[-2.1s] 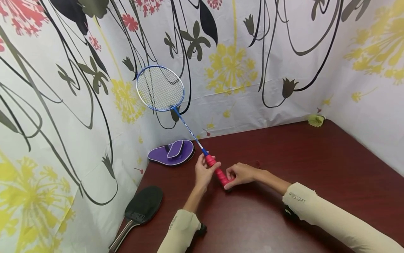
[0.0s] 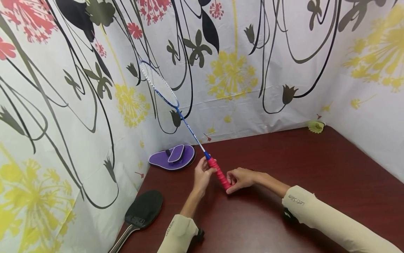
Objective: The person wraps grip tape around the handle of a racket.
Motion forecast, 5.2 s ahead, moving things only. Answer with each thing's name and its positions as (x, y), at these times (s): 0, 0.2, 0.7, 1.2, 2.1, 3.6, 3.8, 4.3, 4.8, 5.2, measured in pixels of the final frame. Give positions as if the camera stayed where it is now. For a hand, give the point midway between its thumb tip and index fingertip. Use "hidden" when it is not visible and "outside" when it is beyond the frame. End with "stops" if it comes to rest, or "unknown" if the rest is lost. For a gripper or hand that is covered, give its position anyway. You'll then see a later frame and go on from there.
blue and white badminton racket: (188, 127) (189, 128) (186, 130) (186, 133) (188, 128) (182, 136) (182, 135) (186, 131) stops

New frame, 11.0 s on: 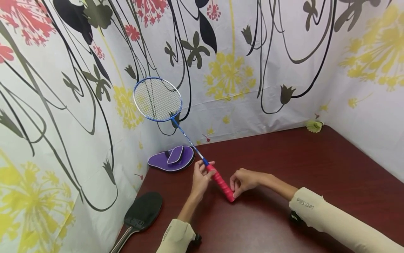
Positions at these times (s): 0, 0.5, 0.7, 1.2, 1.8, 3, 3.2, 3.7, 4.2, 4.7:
blue and white badminton racket: (185, 136) (187, 134) (185, 135) (184, 132) (179, 136) (180, 141) (180, 140) (179, 142) (183, 143) (188, 148)
red grip tape: (221, 183) (221, 183) (220, 183) (219, 184) (218, 183) (223, 181) (225, 181) (230, 179) (237, 178) (246, 175)
left hand: (215, 166) (217, 165) (215, 165) (215, 165) (212, 167) (216, 165) (216, 164) (220, 165) (226, 165) (230, 164)
right hand: (238, 194) (237, 196) (236, 196) (234, 195) (231, 198) (238, 195) (240, 194) (246, 190) (247, 185) (243, 175)

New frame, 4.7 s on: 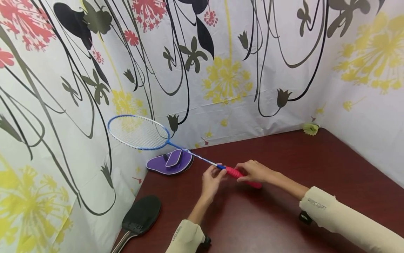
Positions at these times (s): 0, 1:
blue and white badminton racket: (186, 150) (212, 161)
red grip tape: (243, 178) (274, 172)
left hand: (228, 167) (168, 166)
right hand: (241, 177) (273, 173)

